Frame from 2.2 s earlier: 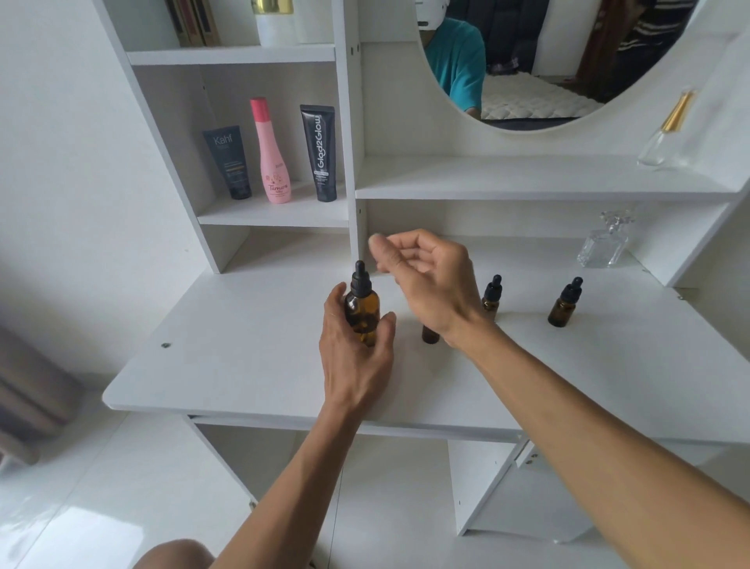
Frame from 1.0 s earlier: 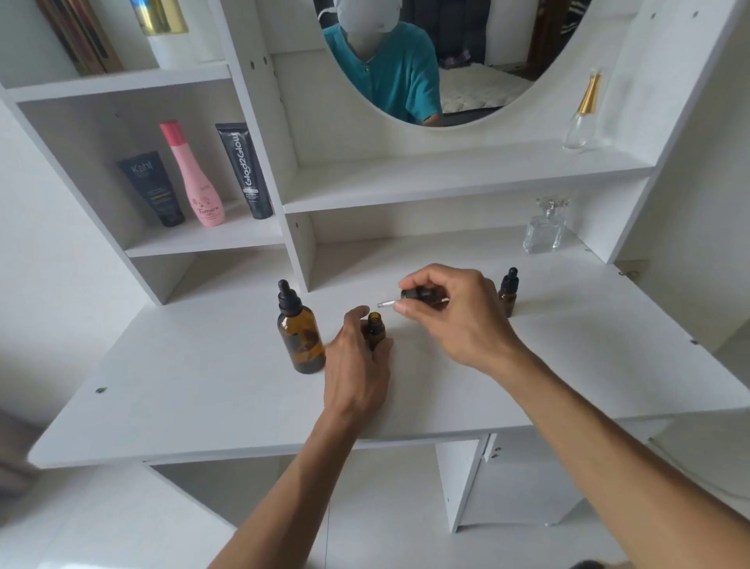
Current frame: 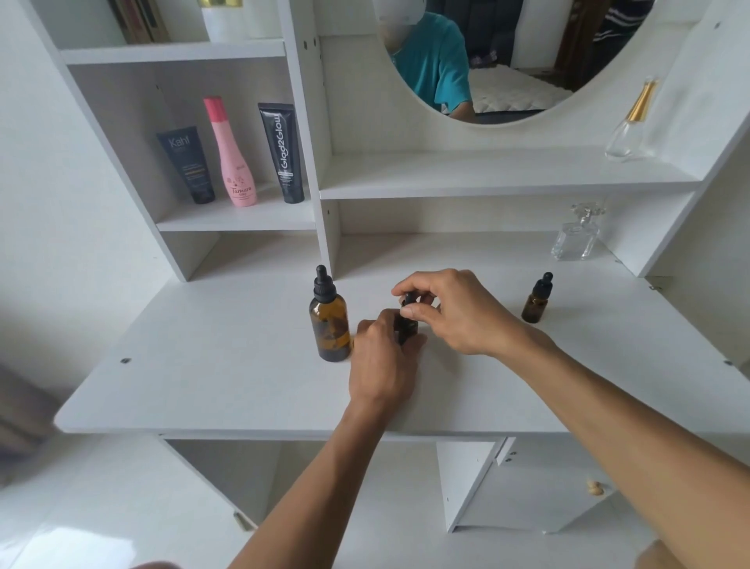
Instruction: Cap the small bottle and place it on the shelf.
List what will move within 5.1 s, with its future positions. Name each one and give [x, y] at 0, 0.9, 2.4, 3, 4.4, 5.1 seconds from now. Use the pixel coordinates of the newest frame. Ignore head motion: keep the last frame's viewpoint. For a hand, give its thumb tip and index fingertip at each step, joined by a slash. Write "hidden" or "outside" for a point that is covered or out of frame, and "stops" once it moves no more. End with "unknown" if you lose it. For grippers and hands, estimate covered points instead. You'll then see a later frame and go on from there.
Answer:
small amber bottle: [405, 327] [406, 329] [406, 330] [411, 329] [347, 165] [349, 164]
small black dropper cap: [409, 303] [411, 306] [410, 307] [416, 302] [346, 129] [346, 132]
left hand: [417, 331]/[405, 323] [416, 330]/[407, 324] [418, 331]/[409, 327] [420, 338]/[405, 318] [427, 305]/[401, 282] [428, 307]/[402, 283]
right hand: [405, 307]/[394, 292] [403, 311]/[400, 290] [402, 315]/[398, 293] [408, 312]/[408, 299] [337, 143]/[344, 131] [360, 144]/[379, 116]

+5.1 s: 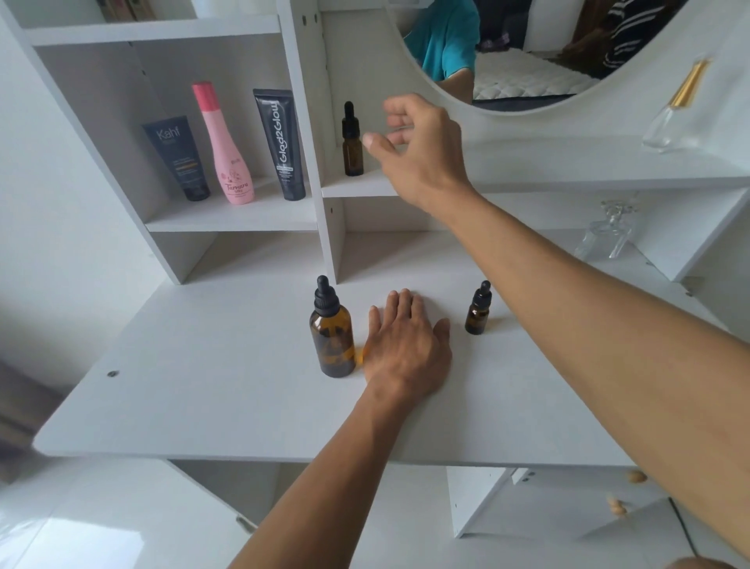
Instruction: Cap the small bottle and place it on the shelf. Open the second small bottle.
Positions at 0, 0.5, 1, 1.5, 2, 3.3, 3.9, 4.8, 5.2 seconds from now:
small amber bottle: [477, 319] [477, 319] [476, 321] [451, 339] [422, 353] [422, 349] [422, 348] [428, 348] [429, 344]
small black dropper cap: [483, 294] [483, 294] [484, 294] [458, 308] [432, 324] [431, 324] [431, 322] [432, 311] [478, 292]
left hand: [441, 316]/[413, 288] [438, 323]/[419, 318] [434, 324]/[420, 327] [438, 357]/[429, 314] [430, 354]/[428, 338] [443, 348]/[427, 352] [442, 348]/[427, 347] [444, 350]/[426, 344] [445, 349]/[427, 338]
right hand: [367, 135]/[388, 103] [482, 255]/[489, 230] [474, 302]/[480, 289] [448, 318]/[452, 304] [423, 336]/[425, 318] [418, 329]/[421, 300] [421, 332]/[418, 301] [421, 324]/[418, 297] [465, 296]/[467, 282]

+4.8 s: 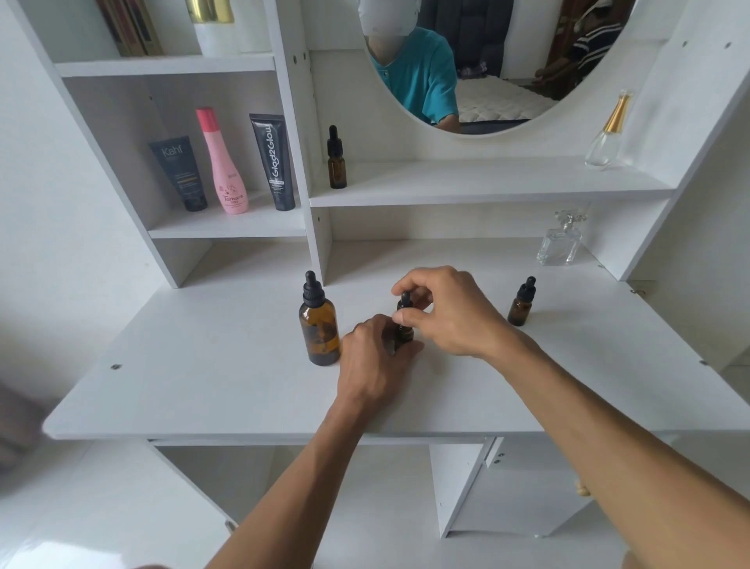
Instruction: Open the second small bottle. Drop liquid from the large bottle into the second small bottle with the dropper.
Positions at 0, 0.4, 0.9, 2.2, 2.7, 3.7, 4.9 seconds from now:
small black dropper cap: [405, 303] [446, 287] [443, 307] [436, 324] stops
large glass dropper with black cap: [313, 291] [313, 291] [313, 291] [313, 291] [313, 291] [314, 282] [311, 269]
left hand: [417, 337]/[402, 334] [418, 337]/[403, 329] [418, 338]/[401, 327] [410, 334]/[381, 307] [334, 328]/[295, 315] [337, 330]/[315, 306] [342, 325]/[315, 305]
right hand: [396, 313]/[393, 291] [435, 291]/[437, 279] [437, 311]/[434, 299] [427, 313]/[440, 290] [372, 281]/[378, 261] [307, 288]/[305, 278] [301, 243]/[309, 260]

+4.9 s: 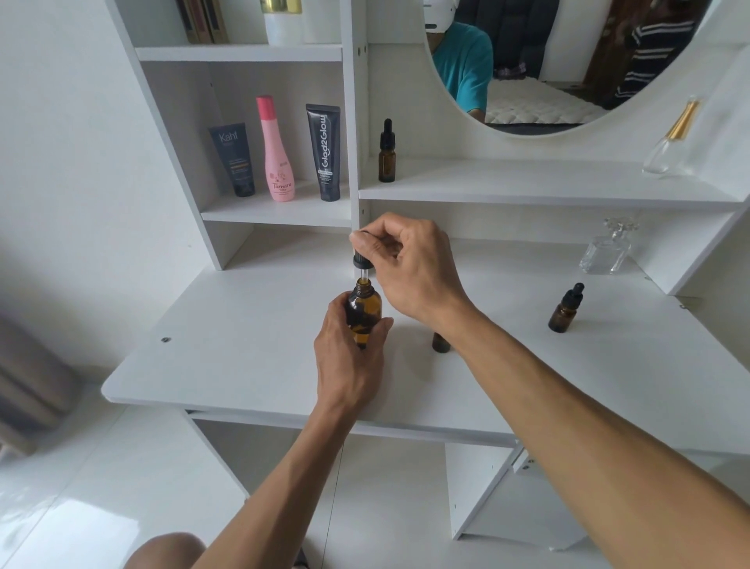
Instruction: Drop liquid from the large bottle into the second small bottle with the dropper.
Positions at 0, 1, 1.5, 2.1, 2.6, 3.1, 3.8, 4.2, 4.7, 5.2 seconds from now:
large glass dropper with black cap: [363, 259] [363, 284] [369, 239] [411, 202] [478, 240] [470, 253] [462, 261] [463, 260] [467, 253] [420, 208]
right hand: [358, 233]/[362, 250] [355, 260]/[360, 275] [366, 214]/[368, 223] [415, 166]/[412, 180] [484, 210]/[481, 224] [473, 227]/[472, 240] [459, 232]/[462, 250] [460, 229]/[464, 249] [466, 224]/[467, 244] [424, 172]/[418, 184]

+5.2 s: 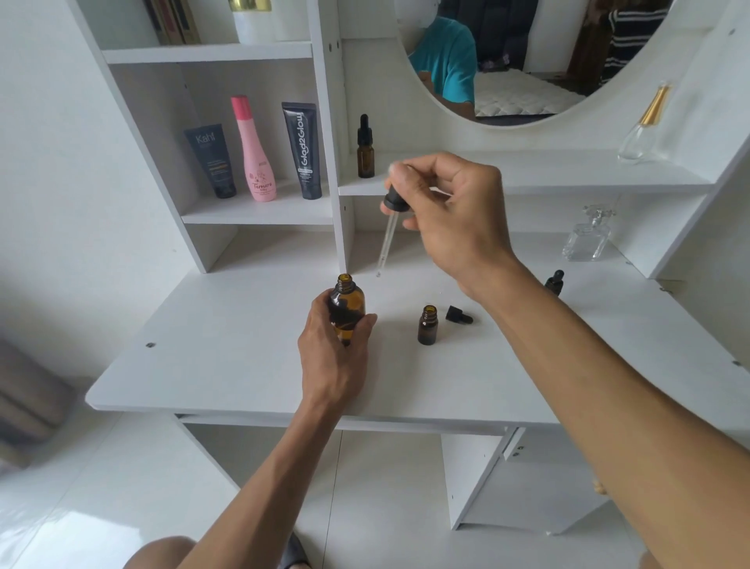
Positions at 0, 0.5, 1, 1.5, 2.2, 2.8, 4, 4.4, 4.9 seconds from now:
large glass dropper with black cap: [396, 202] [345, 204] [344, 244] [344, 271] [344, 283] [343, 272] [407, 201] [448, 233] [448, 245]
right hand: [395, 165]/[391, 178] [340, 172]/[339, 183] [340, 219]/[338, 235] [338, 247]/[339, 260] [339, 256]/[338, 267] [337, 250]/[338, 259] [406, 165]/[406, 175] [447, 203]/[446, 214] [444, 218]/[444, 226]

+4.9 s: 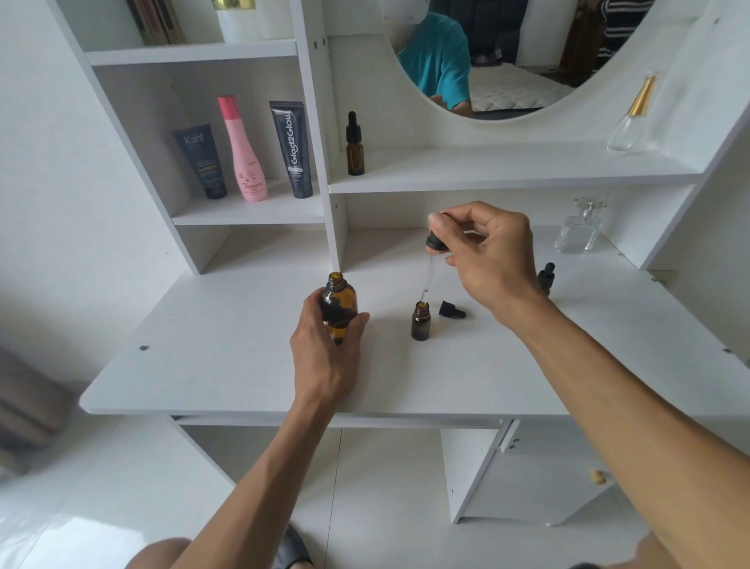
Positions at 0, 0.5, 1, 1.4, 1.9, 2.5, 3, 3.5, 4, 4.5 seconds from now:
large glass dropper with black cap: [437, 241] [433, 249] [429, 254] [429, 251] [427, 229] [340, 192] [335, 209] [332, 251] [334, 269] [335, 280]
right hand: [432, 214]/[432, 222] [428, 221]/[428, 235] [421, 224]/[427, 241] [421, 221]/[426, 241] [422, 199]/[423, 211] [340, 157]/[332, 169] [334, 177]/[326, 191] [329, 226]/[328, 241] [330, 245]/[329, 257] [331, 253]/[332, 264]

